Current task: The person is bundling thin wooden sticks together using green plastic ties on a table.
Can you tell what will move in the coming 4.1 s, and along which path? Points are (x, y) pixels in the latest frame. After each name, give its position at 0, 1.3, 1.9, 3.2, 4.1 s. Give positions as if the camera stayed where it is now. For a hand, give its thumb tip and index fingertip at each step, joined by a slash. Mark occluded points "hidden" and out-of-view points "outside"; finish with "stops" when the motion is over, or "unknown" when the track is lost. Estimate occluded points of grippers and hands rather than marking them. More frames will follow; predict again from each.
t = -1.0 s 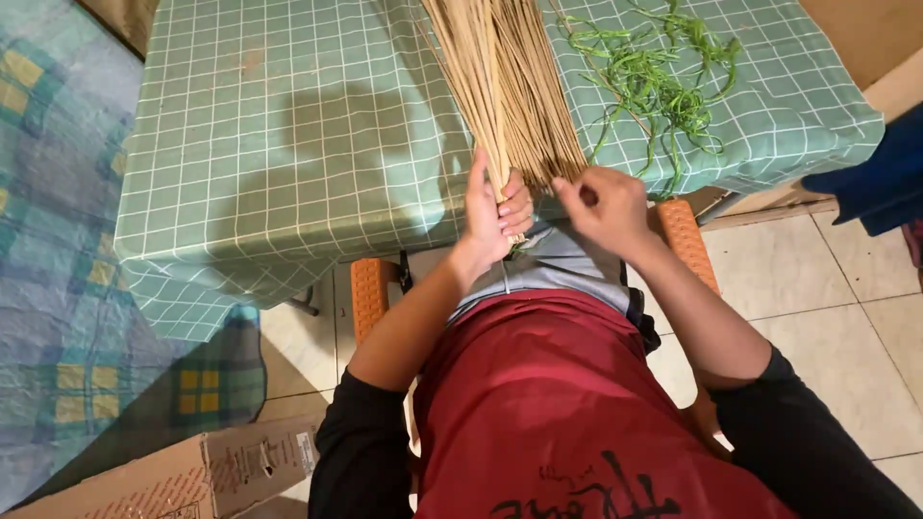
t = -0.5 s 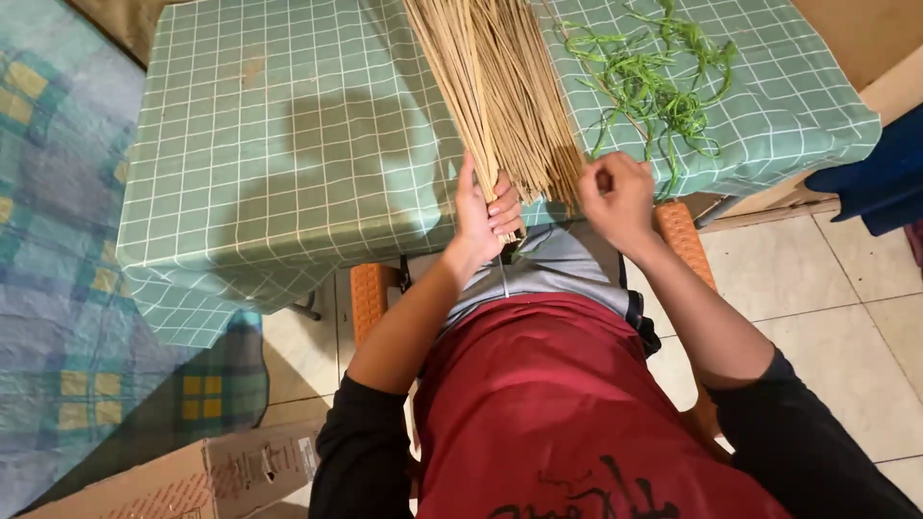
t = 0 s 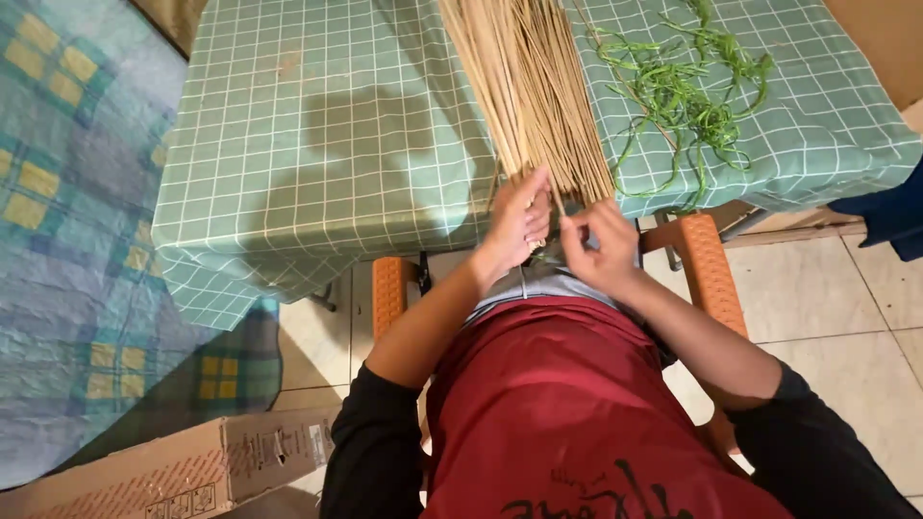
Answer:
left hand: (538, 165)/(548, 187) (488, 149)/(527, 195) (497, 149)/(526, 198) (487, 150)/(529, 183) (531, 158)/(544, 187)
right hand: (564, 221)/(566, 232) (529, 260)/(538, 250) (528, 253)/(551, 252) (590, 210)/(592, 213) (527, 258)/(529, 258)

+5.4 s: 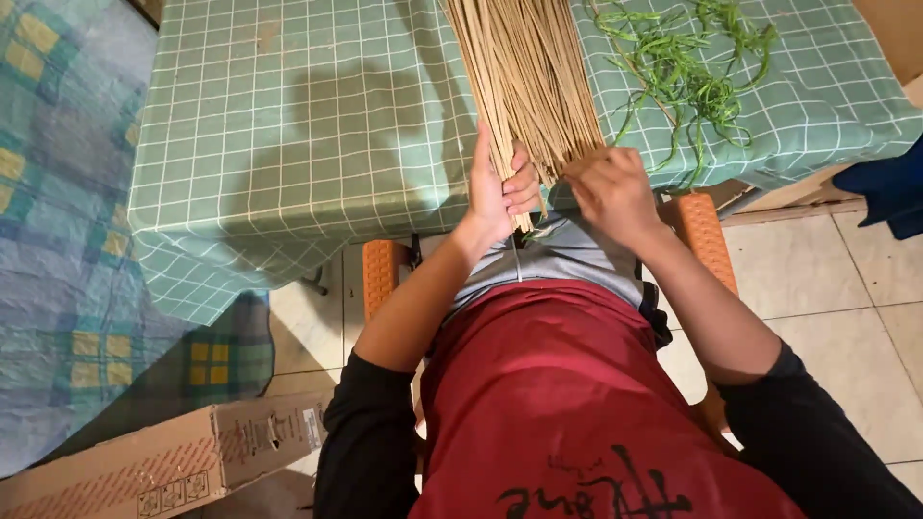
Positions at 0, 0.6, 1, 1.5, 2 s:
left hand: (474, 124)/(515, 166) (474, 127)/(512, 165) (525, 135)/(528, 164) (512, 126)/(517, 172) (521, 134)/(524, 172)
right hand: (571, 178)/(565, 175) (594, 167)/(591, 168) (542, 233)/(532, 230) (525, 228)/(528, 213) (524, 239)/(540, 221)

